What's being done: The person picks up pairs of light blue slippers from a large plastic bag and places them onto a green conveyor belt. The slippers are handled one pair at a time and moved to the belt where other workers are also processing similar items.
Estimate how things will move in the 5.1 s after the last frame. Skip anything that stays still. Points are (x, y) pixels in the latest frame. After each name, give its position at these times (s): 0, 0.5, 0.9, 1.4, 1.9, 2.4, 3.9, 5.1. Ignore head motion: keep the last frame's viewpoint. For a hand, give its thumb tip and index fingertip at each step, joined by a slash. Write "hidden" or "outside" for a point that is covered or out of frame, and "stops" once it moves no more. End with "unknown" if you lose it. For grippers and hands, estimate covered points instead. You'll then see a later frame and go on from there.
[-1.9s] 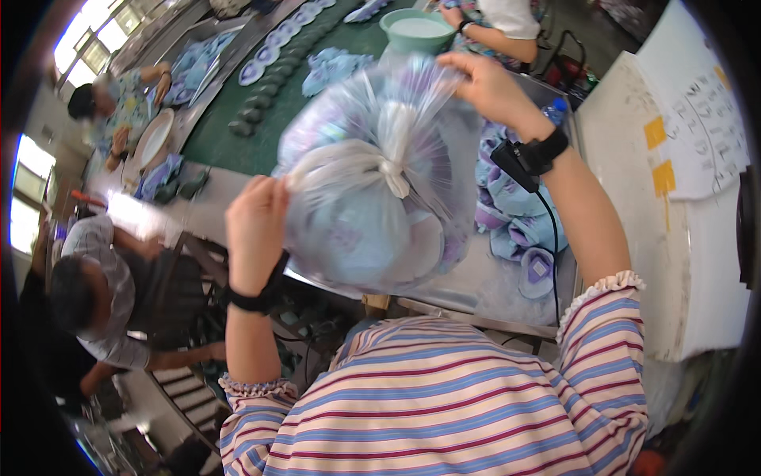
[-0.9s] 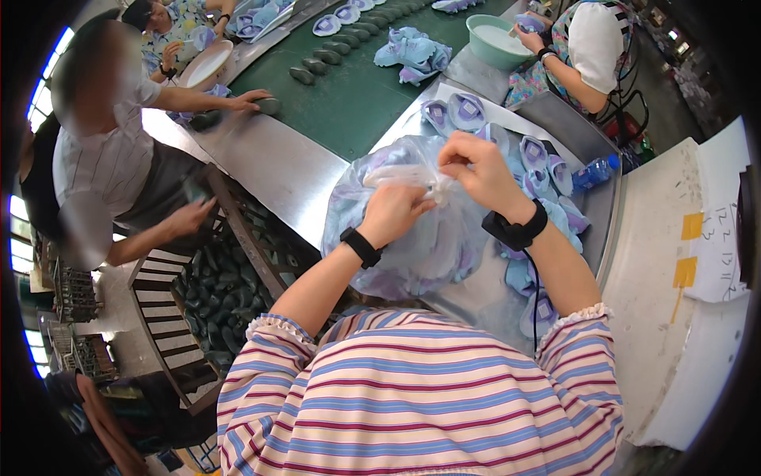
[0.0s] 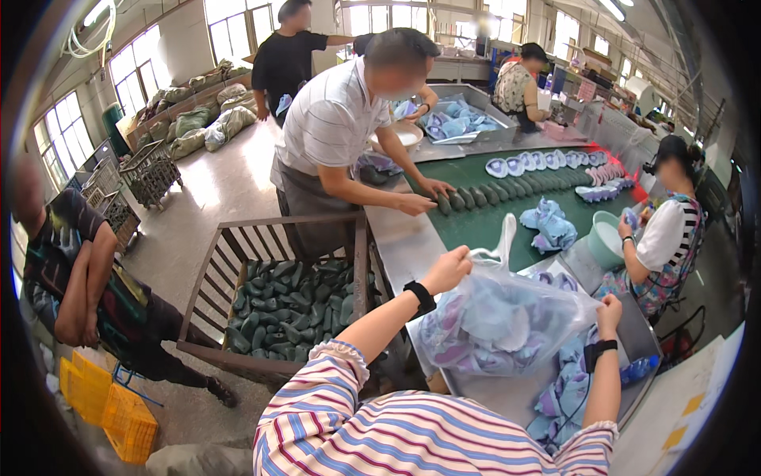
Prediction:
large clear plastic bag: (502, 324) (497, 333) (498, 338) (492, 341) (487, 333) (484, 341) stops
light blue slipper upper: hidden hidden hidden hidden (485, 330) (485, 330) (522, 318) (547, 311)
left hand: (468, 262)/(474, 262) (436, 357)/(443, 339) (416, 363)/(432, 346) (404, 393)/(416, 385) (433, 302)/(430, 283) (421, 316)/(421, 308) (491, 325)/(507, 304) (488, 258)/(493, 249)
right hand: (601, 305)/(603, 301) (546, 330)/(546, 314) (572, 340)/(577, 324) (571, 331)/(568, 307) (547, 284)/(544, 272) (581, 317)/(581, 314) (511, 334)/(520, 305) (564, 310)/(569, 291)

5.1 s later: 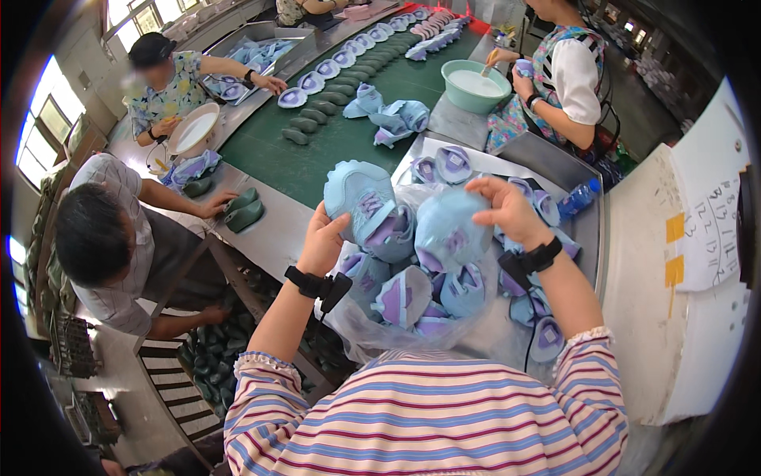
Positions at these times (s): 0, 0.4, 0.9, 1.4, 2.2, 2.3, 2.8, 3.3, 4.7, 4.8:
light blue slipper upper: (360, 202) (321, 204) (254, 105) (269, 110) stops
light blue slipper upper: (452, 228) (446, 153) (434, 155) stops
light blue slipper upper: hidden hidden hidden (398, 232) (395, 234) (395, 234) (375, 203) (287, 179) (239, 124) (239, 124)
light blue slipper upper: hidden hidden hidden hidden (406, 222) (406, 222) (415, 237) (372, 86) stops
left hand: (346, 211)/(345, 193) (298, 200)/(302, 196) (286, 114)/(289, 113) (408, 238)/(385, 212) (403, 269)/(395, 219) (398, 265)/(391, 221) (376, 259)/(388, 225) (285, 178)/(286, 181) (403, 236)/(412, 217) (411, 231)/(420, 221)
right hand: (471, 215)/(464, 188) (452, 138)/(455, 132) (447, 201)/(441, 199) (471, 213)/(467, 200) (417, 204)/(412, 193) (420, 205)/(413, 195) (434, 218)/(421, 185) (426, 232)/(422, 223) (480, 223)/(456, 182) (488, 224)/(462, 179)

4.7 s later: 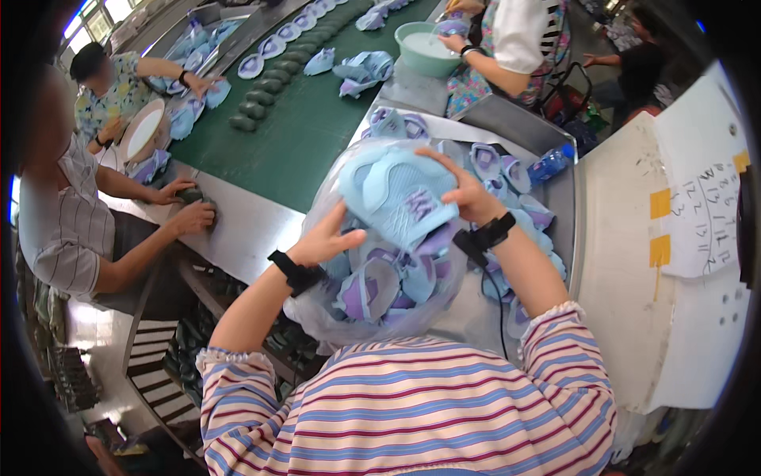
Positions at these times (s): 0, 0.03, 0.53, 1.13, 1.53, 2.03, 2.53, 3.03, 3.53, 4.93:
large clear plastic bag: (380, 262) (380, 262) (380, 262) (380, 262) (380, 262) (380, 262) (380, 262) (381, 241) (381, 265) (381, 265)
light blue slipper upper: (375, 184) (366, 188) (342, 189) (290, 169) (294, 146) (297, 121) stops
light blue slipper upper: (407, 200) (402, 206) (398, 263) (359, 244) (431, 152) (356, 149) (164, 109) (196, 127) stops
stack of light blue slipper uppers: hidden hidden hidden hidden hidden hidden hidden hidden (363, 192) (330, 243)
left hand: (353, 225)/(363, 200) (359, 221)/(371, 205) (317, 193)/(343, 183) (262, 185)/(296, 169) (267, 140)/(282, 133) (352, 152)/(349, 130) (169, 100)/(160, 112) (345, 211)/(342, 170) (360, 216)/(341, 195) (271, 260)/(300, 237)
right hand: (437, 206)/(408, 159) (447, 208)/(414, 156) (422, 265)/(428, 257) (391, 258)/(395, 250) (447, 155)/(425, 139) (370, 134)/(374, 119) (353, 253)/(338, 245) (434, 169)/(425, 148) (377, 183)/(374, 171) (345, 279)/(337, 213)

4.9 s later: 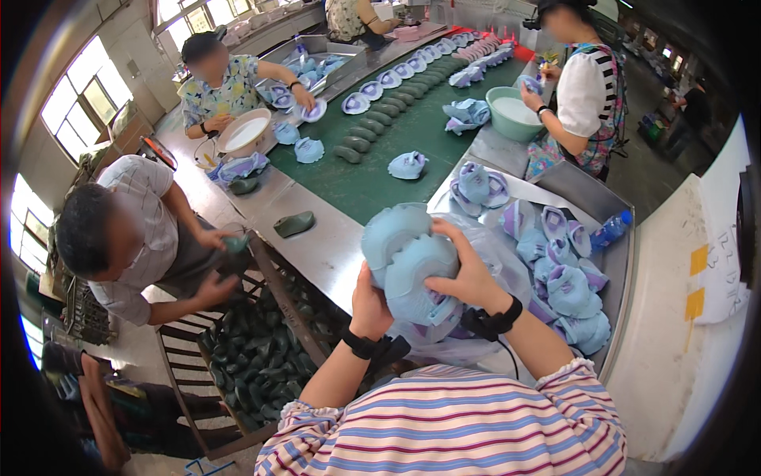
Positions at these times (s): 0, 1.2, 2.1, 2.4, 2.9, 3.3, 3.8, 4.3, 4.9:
stack of light blue slipper uppers: (413, 262) (428, 238) (428, 162) stops
light blue slipper upper: hidden hidden (399, 287) (401, 287) (377, 241) (391, 238) (400, 233) (281, 122) (289, 124)
light blue slipper upper: hidden hidden (436, 314) (434, 311) (507, 252) (426, 263) (422, 255) (298, 115) (304, 135)
left hand: (365, 259)/(391, 248) (405, 251)/(412, 225) (384, 314)/(375, 269) (402, 295)/(399, 264) (367, 245)/(370, 233) (388, 251)/(396, 239) (401, 236)/(395, 222) (303, 125)/(303, 127) (380, 334)/(372, 288)
right hand: (426, 284)/(432, 230) (473, 249)/(467, 222) (466, 310)/(449, 282) (448, 310)/(437, 280) (537, 259)/(539, 242) (464, 283)/(453, 280) (444, 265)/(438, 261) (445, 298)/(431, 291) (403, 307)/(398, 279)

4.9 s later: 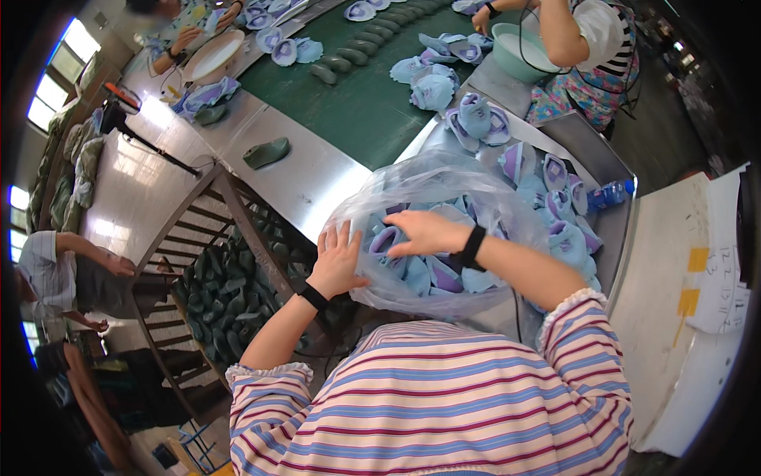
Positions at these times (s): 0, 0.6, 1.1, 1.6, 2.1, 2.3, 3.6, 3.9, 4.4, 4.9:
light blue slipper upper: hidden (426, 275) (444, 203) (413, 106) stops
light blue slipper upper: hidden (379, 250) (387, 239) (361, 193) (370, 193) (359, 178) (437, 126) (335, 100) (248, 75) (248, 75)
light blue slipper upper: hidden hidden (492, 267) (453, 260) (441, 190) (435, 180) (390, 138) stops
left hand: (365, 283)/(357, 230) (380, 266)/(370, 248) (378, 233)/(377, 223) (341, 210)/(337, 190) (354, 190)/(351, 175) (345, 183)/(342, 169) (442, 143)/(437, 123) (334, 101)/(332, 96) (373, 121)/(383, 127) (360, 263)/(344, 241)
right hand: (393, 254)/(386, 221) (438, 288)/(423, 265) (482, 213)/(470, 199) (471, 247)/(462, 228) (478, 178)/(457, 178) (479, 168)/(456, 164) (465, 146)/(474, 133) (439, 172)/(436, 152) (429, 231)/(422, 229) (410, 215)/(405, 196)

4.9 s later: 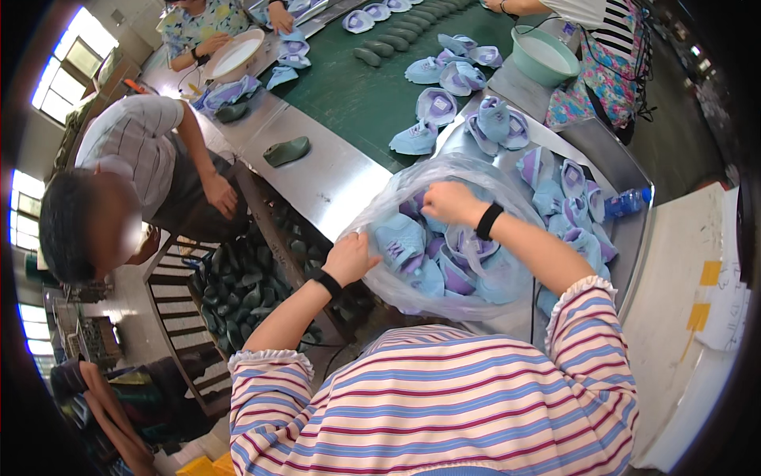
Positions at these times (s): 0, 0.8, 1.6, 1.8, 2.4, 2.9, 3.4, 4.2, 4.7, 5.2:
large clear plastic bag: (446, 240) (462, 249) stops
light blue slipper upper: (398, 240) (402, 234) (440, 229) (438, 237) (463, 218) (395, 235) (295, 207) (355, 137) (358, 116) (372, 101)
light blue slipper upper: hidden (411, 242) (450, 234) (447, 241) (482, 221) (439, 239) (419, 186) (389, 213) (465, 131) (440, 183)
left hand: (376, 262)/(362, 240) (381, 232)/(378, 219) (420, 223)/(424, 219) (416, 224)/(418, 217) (438, 218)/(441, 198) (366, 266)/(372, 208) (277, 229)/(266, 192) (330, 164)/(335, 143) (367, 154)/(364, 143) (370, 124)/(369, 107)
right hand: (428, 216)/(424, 197) (417, 250)/(407, 216) (444, 237)/(434, 189) (443, 243)/(439, 210) (484, 232)/(463, 198) (467, 236)/(431, 188) (429, 165)/(420, 147) (424, 241)/(422, 227) (486, 150)/(476, 136) (475, 202)/(477, 189)

